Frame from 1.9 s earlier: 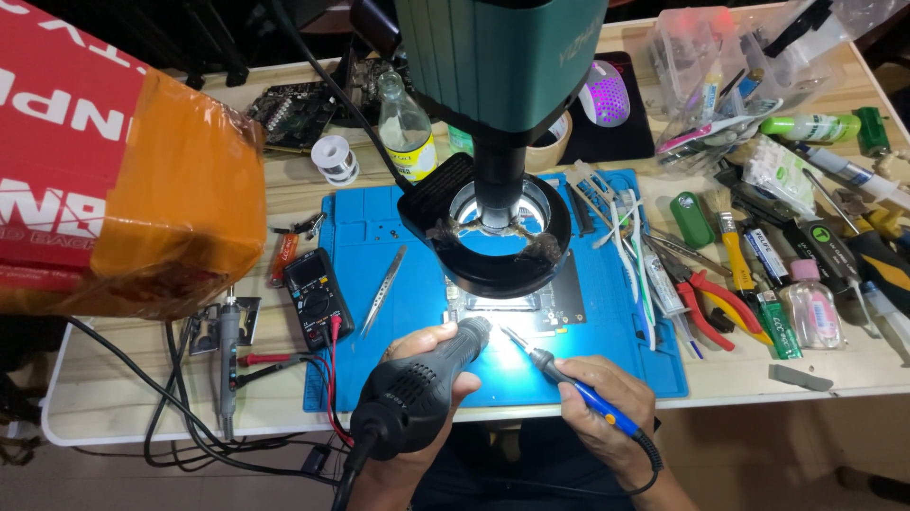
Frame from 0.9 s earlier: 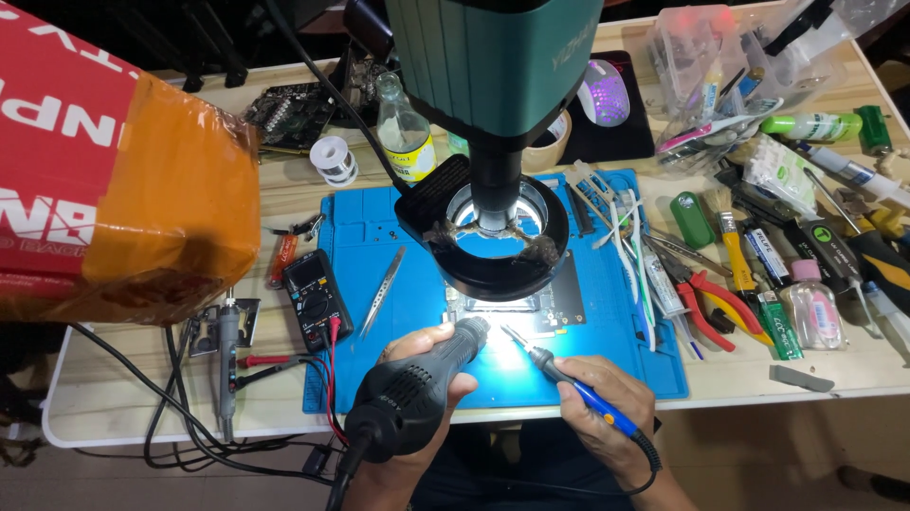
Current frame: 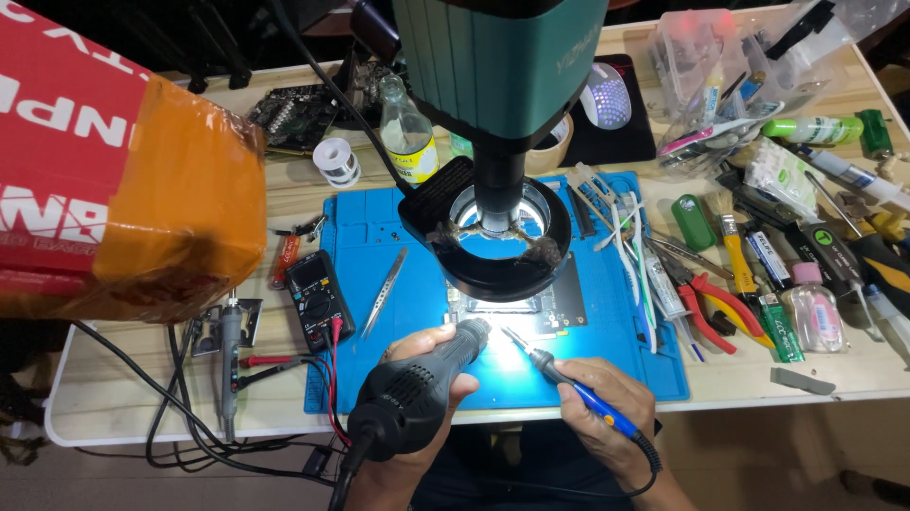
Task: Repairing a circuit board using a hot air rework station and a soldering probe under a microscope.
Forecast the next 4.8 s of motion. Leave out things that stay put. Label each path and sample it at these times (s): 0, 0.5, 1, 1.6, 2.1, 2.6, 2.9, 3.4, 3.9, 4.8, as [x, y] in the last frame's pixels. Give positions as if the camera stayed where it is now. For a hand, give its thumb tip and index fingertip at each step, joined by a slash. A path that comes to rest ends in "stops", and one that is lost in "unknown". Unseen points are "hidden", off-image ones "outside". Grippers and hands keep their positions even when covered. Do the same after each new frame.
blue-handled soldering iron: [580, 393] [580, 392] [577, 392] [559, 400] stops
left hand: [473, 386]/[441, 345] [465, 387]/[429, 341] [453, 386]/[422, 334] [452, 387]/[442, 354] [459, 380]/[451, 358] [461, 383]/[456, 365] stops
right hand: [562, 386]/[558, 367] [563, 385]/[560, 368] [563, 389]/[560, 365] [542, 394]/[541, 380] stops

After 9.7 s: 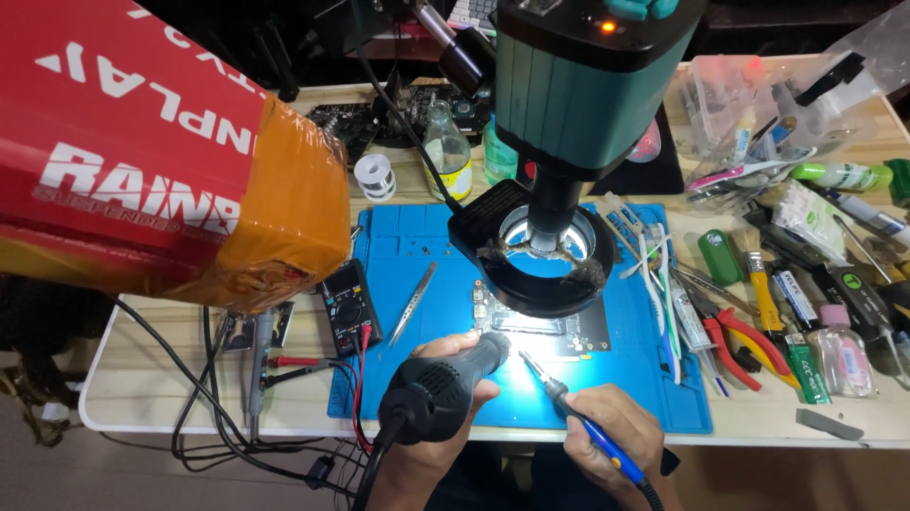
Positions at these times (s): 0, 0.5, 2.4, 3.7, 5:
black hot air gun: [439, 389] [440, 386] [132, 460] [97, 268] [133, 255]
blue-handled soldering iron: [583, 422] [583, 419] [588, 427] [363, 392] [208, 225]
left hand: [495, 392]/[494, 376] [496, 391]/[494, 374] [109, 500]/outside [61, 303]/[74, 287] [116, 290]/[121, 288]
right hand: [568, 416]/[570, 399] [568, 417]/[570, 399] [574, 426]/[573, 404] [352, 403]/[338, 372] [219, 229]/[196, 234]

